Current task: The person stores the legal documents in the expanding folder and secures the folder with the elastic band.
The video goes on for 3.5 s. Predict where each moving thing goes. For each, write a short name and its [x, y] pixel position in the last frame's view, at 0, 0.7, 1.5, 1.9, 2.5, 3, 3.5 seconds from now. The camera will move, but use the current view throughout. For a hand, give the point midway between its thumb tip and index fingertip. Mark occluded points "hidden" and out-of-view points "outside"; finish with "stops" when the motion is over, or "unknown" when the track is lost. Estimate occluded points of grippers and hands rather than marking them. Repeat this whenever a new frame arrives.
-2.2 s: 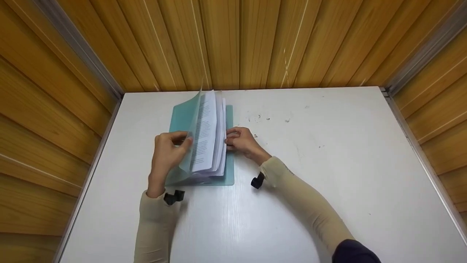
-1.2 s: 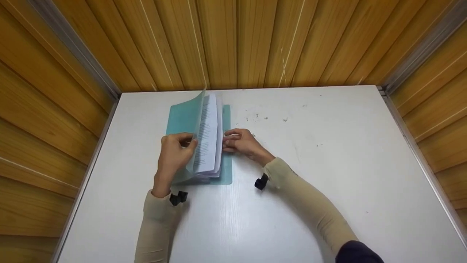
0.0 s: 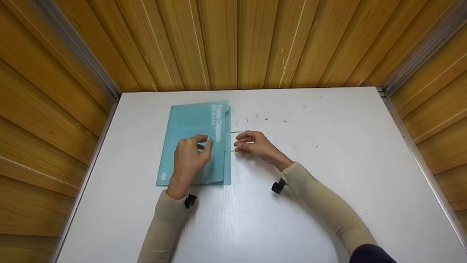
right hand: [241, 145] [250, 140] [253, 140] [247, 141] [233, 136] [223, 139] [220, 142]

